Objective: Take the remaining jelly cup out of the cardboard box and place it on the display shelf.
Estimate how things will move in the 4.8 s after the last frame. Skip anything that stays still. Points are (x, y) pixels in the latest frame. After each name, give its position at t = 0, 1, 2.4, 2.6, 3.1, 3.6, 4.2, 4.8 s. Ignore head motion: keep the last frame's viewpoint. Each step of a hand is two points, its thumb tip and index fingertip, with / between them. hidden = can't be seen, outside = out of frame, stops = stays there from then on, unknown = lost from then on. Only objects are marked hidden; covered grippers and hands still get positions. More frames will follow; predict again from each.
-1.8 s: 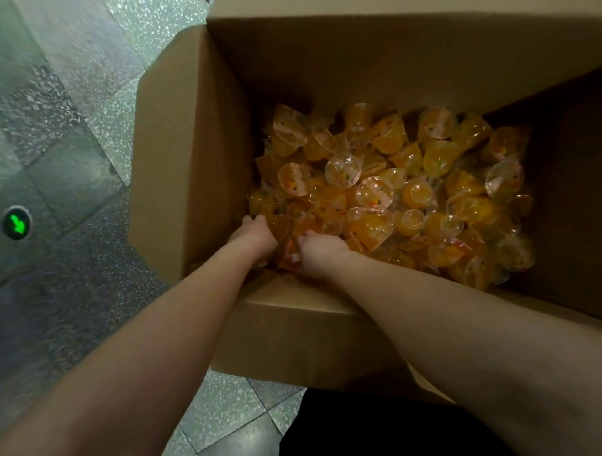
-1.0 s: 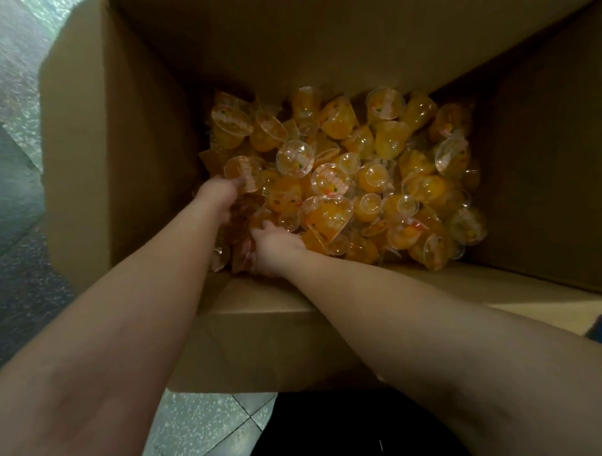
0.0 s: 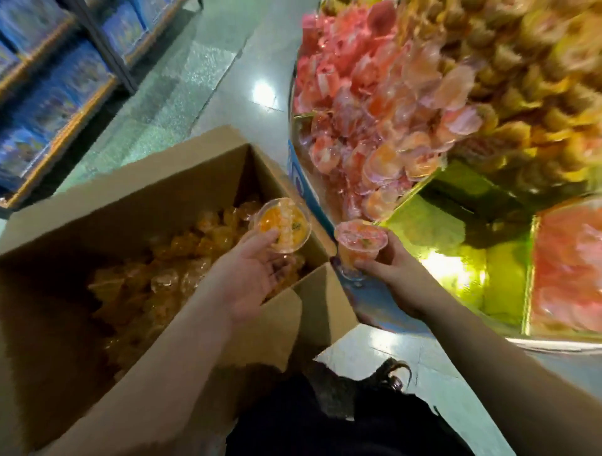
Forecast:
orange jelly cup: (282, 226) outside (488, 228) (478, 229) (488, 225) stops
pink-lidded jelly cup: (359, 243) outside outside stops
left hand: (278, 233)/(280, 227) outside/(595, 266) (487, 228)/(475, 226) (480, 229)/(456, 225) (491, 221)/(473, 222) (484, 221)/(470, 227) (390, 262)/(397, 259) (198, 313)/(191, 307)
right hand: (346, 265)/(357, 233) outside (496, 234)/(484, 240) (485, 237)/(475, 241) (493, 229)/(476, 233) (487, 241)/(480, 241) (464, 246)/(455, 233) (281, 271)/(279, 266)

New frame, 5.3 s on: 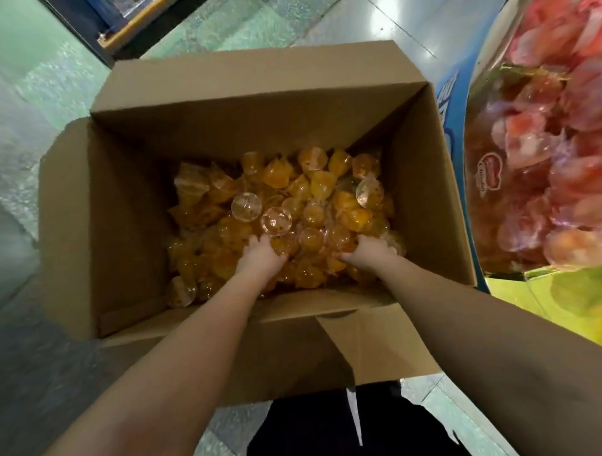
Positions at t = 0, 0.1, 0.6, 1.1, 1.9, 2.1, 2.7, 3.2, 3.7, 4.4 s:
orange jelly cup: hidden hidden (271, 243) (349, 249) outside outside outside outside outside outside
pink-lidded jelly cup: hidden hidden hidden (413, 238) outside outside outside outside outside outside
left hand: (285, 254)/(264, 231) (290, 257)/(268, 233) (284, 259)/(274, 236) (333, 242)/(319, 237) outside outside outside outside outside outside
right hand: (335, 253)/(360, 239) (329, 251)/(354, 243) (328, 250)/(352, 238) (397, 261)/(429, 211) outside outside outside outside outside outside

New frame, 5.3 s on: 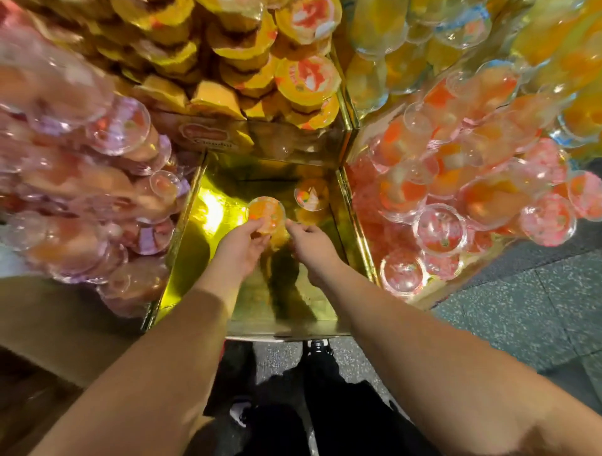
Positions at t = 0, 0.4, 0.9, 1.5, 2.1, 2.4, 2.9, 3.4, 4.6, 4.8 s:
orange jelly cup: (266, 215) (276, 197) stops
orange jelly cup: hidden hidden hidden hidden hidden hidden hidden hidden outside (9, 407)
orange jelly cup: hidden hidden hidden hidden hidden (119, 418) (116, 419) (92, 420) (39, 400) (116, 335)
left hand: (264, 222)/(267, 220) (278, 203)/(279, 206) (276, 200)/(262, 209) outside outside outside outside outside/(97, 448) outside outside
right hand: (283, 221)/(287, 234) (308, 198)/(294, 215) (302, 199)/(293, 222) (6, 397)/(6, 416) (99, 433)/(110, 391) (120, 445)/(119, 396) (118, 444)/(117, 393) (89, 447)/(94, 392) (21, 447)/(38, 362) (91, 376)/(124, 298)

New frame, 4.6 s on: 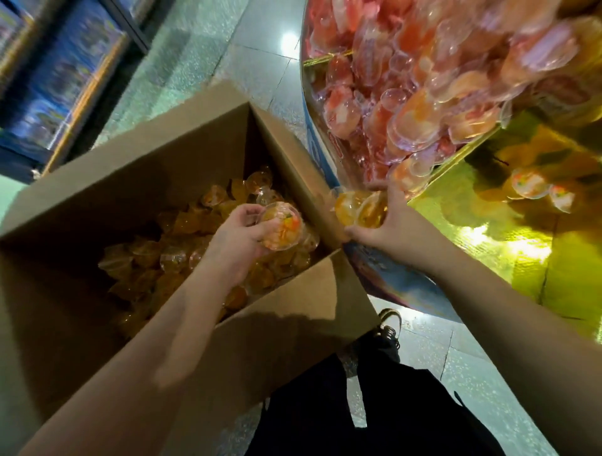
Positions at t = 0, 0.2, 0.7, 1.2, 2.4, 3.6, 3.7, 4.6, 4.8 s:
orange jelly cup: (280, 226) (362, 199) (499, 196) (484, 172) (494, 160) stops
orange jelly cup: (362, 209) (462, 198) (553, 241) (534, 225) (547, 226) hidden hidden hidden hidden
left hand: (275, 219)/(266, 205) (358, 193)/(348, 180) (495, 192)/(491, 190) (492, 165)/(467, 169) (491, 166)/(473, 171) (189, 291)/(182, 283) (192, 298)/(186, 292) (215, 295)/(206, 301) (206, 296)/(198, 305)
right hand: (345, 229)/(367, 184) (440, 213)/(472, 177) (543, 228)/(560, 243) (535, 215)/(531, 237) (550, 220)/(532, 245) (273, 243)/(280, 234) (282, 247)/(288, 232) (313, 244)/(297, 221) (308, 244)/(294, 222)

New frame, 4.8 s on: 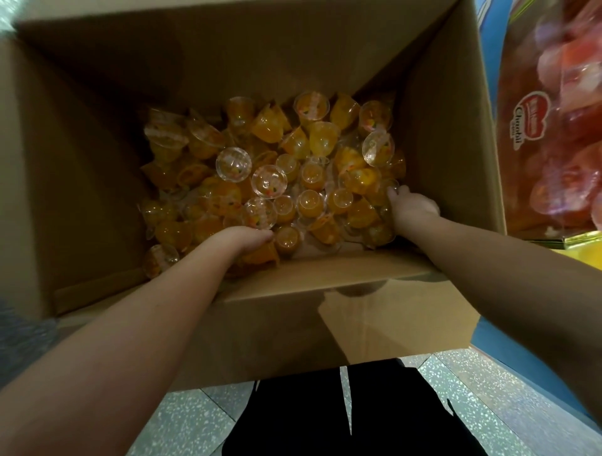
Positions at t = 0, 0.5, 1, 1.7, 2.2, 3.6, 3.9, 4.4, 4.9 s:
orange jelly cup: (259, 251) (353, 187) outside outside outside hidden hidden hidden hidden
yellow jelly cup: (388, 194) (456, 183) outside outside outside hidden hidden hidden hidden
left hand: (272, 231)/(251, 235) (342, 188)/(334, 197) outside outside outside outside (221, 106)/(216, 95) (215, 222)/(191, 199) (232, 203)/(218, 178)
right hand: (404, 220)/(394, 186) (449, 213)/(482, 147) outside outside outside outside (355, 102)/(356, 88) (284, 206)/(287, 180) (287, 198)/(262, 167)

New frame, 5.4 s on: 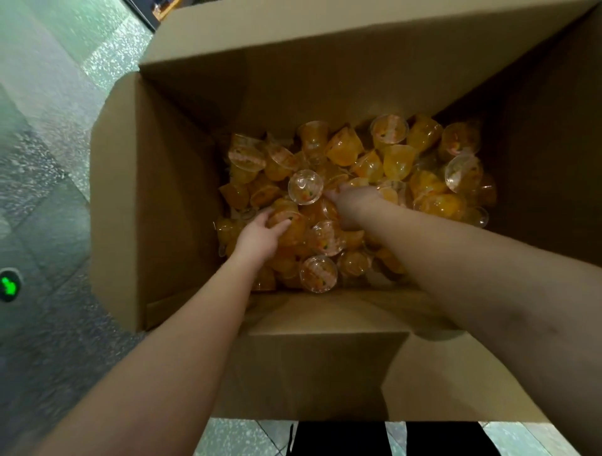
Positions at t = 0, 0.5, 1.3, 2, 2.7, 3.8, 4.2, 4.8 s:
orange jelly cup: (287, 227) (284, 234) (555, 233) outside outside outside outside hidden
orange jelly cup: hidden (347, 210) outside outside outside outside outside hidden
left hand: (287, 217)/(272, 204) (279, 230)/(279, 229) (554, 217)/(500, 208) outside outside outside (512, 217)/(497, 206) (282, 243)/(270, 236)
right hand: (347, 218)/(324, 189) (350, 227)/(345, 190) outside outside outside outside outside (376, 249)/(372, 218)

